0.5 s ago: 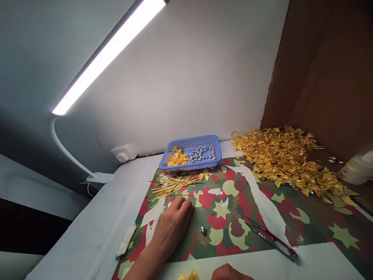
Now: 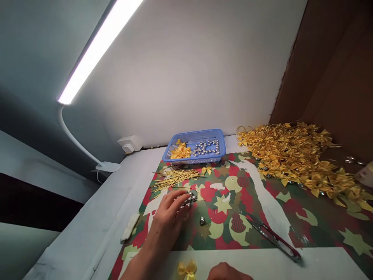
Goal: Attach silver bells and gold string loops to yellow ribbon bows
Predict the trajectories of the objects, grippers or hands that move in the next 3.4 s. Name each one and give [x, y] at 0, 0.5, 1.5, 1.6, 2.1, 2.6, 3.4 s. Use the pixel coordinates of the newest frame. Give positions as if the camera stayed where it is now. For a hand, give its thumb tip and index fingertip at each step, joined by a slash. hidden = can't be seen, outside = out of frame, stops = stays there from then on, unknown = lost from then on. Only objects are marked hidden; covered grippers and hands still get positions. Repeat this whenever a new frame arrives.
handful of silver bells: [189, 201] [185, 208] stops
single silver bell: [202, 222] [190, 248] outside outside outside outside [193, 279]
yellow ribbon bow: [186, 271] [186, 271] [186, 271] [186, 271] [186, 271] [186, 271] [196, 274]
left hand: [186, 207]/[192, 198] [201, 222]/[209, 223] outside outside outside outside outside

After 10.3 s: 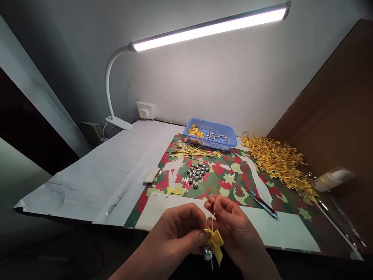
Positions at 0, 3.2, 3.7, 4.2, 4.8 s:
single silver bell: [207, 253] [212, 245] [205, 244] [205, 261] [206, 252]
yellow ribbon bow: [214, 240] [212, 235] [209, 237] [211, 256] [209, 245]
sewing needle with thread: [213, 217] hidden hidden [234, 195] hidden
left hand: [218, 232]/[211, 237] [214, 241]/[218, 236] [211, 251]/[215, 247] [217, 275]/[213, 264] [214, 266]/[212, 214]
right hand: [216, 204]/[216, 211] [218, 227]/[216, 251] [211, 232]/[212, 252] [243, 188]/[238, 183] [223, 211]/[214, 203]

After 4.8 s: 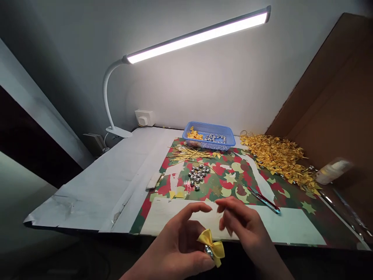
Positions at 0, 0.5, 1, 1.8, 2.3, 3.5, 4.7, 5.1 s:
single silver bell: [209, 251] [213, 241] [214, 241] hidden hidden [205, 212] stops
yellow ribbon bow: [212, 245] [219, 239] [218, 240] [215, 229] [217, 222] [205, 207] stops
gold string: hidden hidden hidden hidden hidden [204, 163] [215, 211] [211, 217]
sewing needle with thread: hidden hidden hidden [243, 202] [237, 192] [220, 201] [224, 191] [221, 196]
left hand: [217, 264]/[213, 214] [213, 225]/[213, 210] [218, 235]/[217, 240] [213, 226]/[215, 228] [215, 220]/[216, 222] [192, 162]/[196, 163] [220, 223]/[226, 232] [215, 227]/[214, 237]
right hand: [224, 210]/[215, 204] [220, 228]/[217, 237] [223, 226]/[224, 238] [255, 195]/[246, 183] [257, 183]/[254, 171] [233, 193]/[226, 200] [216, 190]/[207, 194] [215, 203]/[208, 194]

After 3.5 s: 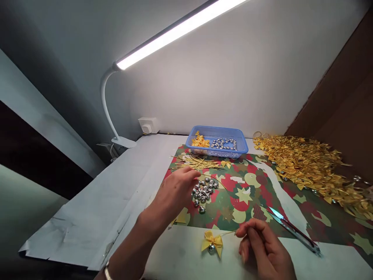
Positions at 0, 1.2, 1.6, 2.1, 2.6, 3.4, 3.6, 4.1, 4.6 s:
gold string: [211, 178] [226, 261] [220, 270] [224, 279] outside outside outside outside outside
sewing needle with thread: [233, 232] [238, 226] [234, 235] [228, 246] [227, 245] [226, 245] [227, 268] [227, 250] [230, 252]
left hand: [197, 178]/[201, 178] outside outside [233, 277]/outside outside outside outside outside outside/[224, 271]
right hand: [251, 224]/[240, 229] [226, 228]/[214, 227] [226, 241]/[216, 227] [235, 268]/[219, 249] [230, 273]/[212, 250] [231, 276]/[213, 254] outside/[214, 262] outside [239, 277]/outside

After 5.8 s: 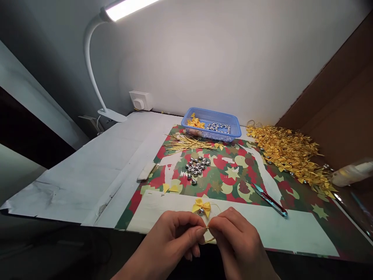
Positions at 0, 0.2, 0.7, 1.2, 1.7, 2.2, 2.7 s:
single silver bell: [200, 212] [200, 212] [200, 212] [200, 212] [200, 213] [200, 225] hidden
yellow ribbon bow: [201, 207] [201, 207] [201, 207] [201, 207] [199, 208] [202, 220] [204, 226]
gold string: [208, 233] [208, 233] [208, 233] [202, 229] [197, 231] [196, 240] [197, 247]
left hand: [210, 229]/[210, 242] [212, 230]/[209, 241] [202, 232]/[206, 247] [197, 221]/[199, 236] [196, 218]/[197, 229] [196, 226]/[197, 242] [200, 227]/[202, 246]
right hand: [218, 227]/[211, 238] [217, 227]/[210, 239] [217, 229]/[208, 233] [217, 205]/[212, 208] [214, 209]/[207, 217] [215, 220]/[206, 219] [208, 229]/[204, 231]

